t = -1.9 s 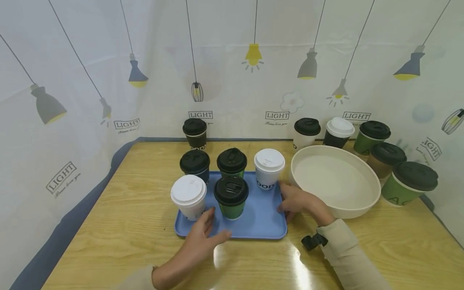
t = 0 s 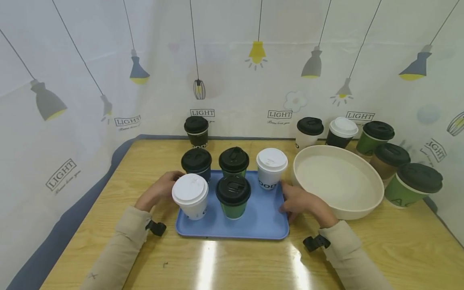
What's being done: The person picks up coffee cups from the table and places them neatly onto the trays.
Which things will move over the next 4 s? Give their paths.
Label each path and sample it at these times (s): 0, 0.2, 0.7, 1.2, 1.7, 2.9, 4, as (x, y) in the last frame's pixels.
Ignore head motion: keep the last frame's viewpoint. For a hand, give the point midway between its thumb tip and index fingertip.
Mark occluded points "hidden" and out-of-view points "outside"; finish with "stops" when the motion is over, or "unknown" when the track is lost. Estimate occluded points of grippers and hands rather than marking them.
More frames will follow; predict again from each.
blue rectangular tray: (233, 206) (233, 207) (230, 206) (218, 206) stops
green cup with black lid: (233, 197) (234, 196) (230, 197) (217, 197) (210, 195) stops
black cup with black lid: (196, 132) (196, 132) (196, 132) (196, 132) (196, 132) (197, 132) (144, 167)
left hand: (190, 178) (190, 179) (188, 179) (179, 177) (173, 175) (201, 128) (147, 158)
right hand: (278, 192) (278, 192) (275, 192) (270, 191) (265, 191) stops

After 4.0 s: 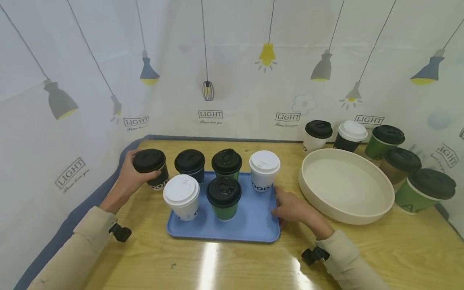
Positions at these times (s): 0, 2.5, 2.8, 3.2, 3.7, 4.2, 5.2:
black cup with black lid: (152, 168) (272, 207) (269, 201) (267, 200) (264, 198) stops
left hand: (155, 159) (276, 204) (273, 196) (268, 196) (269, 193) (169, 136) (182, 188)

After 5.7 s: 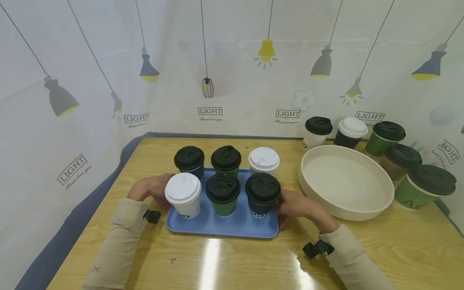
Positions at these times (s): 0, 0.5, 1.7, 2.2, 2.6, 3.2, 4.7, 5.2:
blue rectangular tray: (223, 204) (223, 204) (190, 176) (181, 166) (182, 161) stops
green cup with black lid: (223, 194) (223, 194) (185, 165) (178, 153) (178, 150) stops
black cup with black lid: (262, 195) (262, 195) (220, 166) (210, 154) (210, 150) stops
right hand: (270, 204) (269, 208) (234, 179) (225, 170) (226, 166) (223, 166) (363, 162) (370, 170)

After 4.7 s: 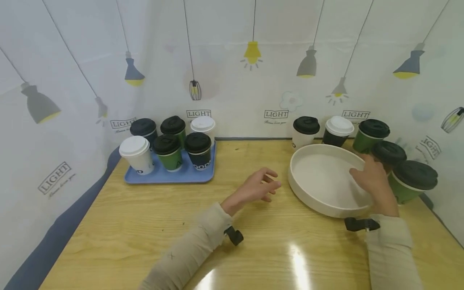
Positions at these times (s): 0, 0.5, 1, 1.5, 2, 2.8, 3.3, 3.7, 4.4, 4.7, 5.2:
round white tray: (333, 180) (333, 179) (332, 180) (317, 183) (298, 186) (267, 189) (259, 190) stops
left hand: (276, 176) (295, 174) (292, 174) (278, 178) (260, 180) (230, 182) (222, 182) stops
right hand: (351, 160) (357, 167) (354, 168) (341, 172) (324, 171) (296, 176) (316, 158) (411, 146) (401, 175) (395, 175) (389, 168)

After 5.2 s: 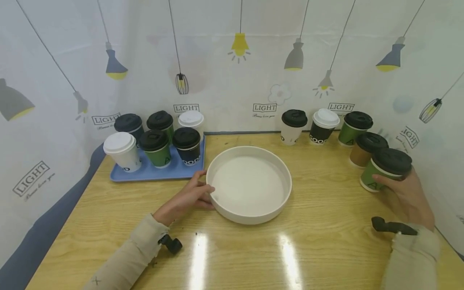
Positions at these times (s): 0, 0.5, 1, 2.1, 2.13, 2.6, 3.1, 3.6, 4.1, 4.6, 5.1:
green cup with black lid: (386, 169) (366, 157) (329, 150) (260, 148) (258, 148) (239, 153) (233, 152) stops
right hand: (372, 159) (354, 151) (321, 146) (257, 147) (255, 147) (237, 151) (231, 154) (230, 153) (230, 154) (274, 143) (354, 145)

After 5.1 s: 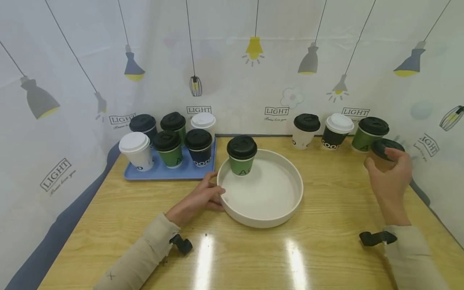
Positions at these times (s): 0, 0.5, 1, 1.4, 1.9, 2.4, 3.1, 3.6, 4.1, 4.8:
brown cup with black lid: (384, 155) (383, 156) (383, 156) (381, 158) (370, 161) (335, 154) (283, 156) (251, 172) (237, 183) (233, 178)
right hand: (369, 151) (388, 150) (379, 147) (377, 149) (365, 152) (331, 148) (282, 151) (251, 168) (239, 177) (242, 179)

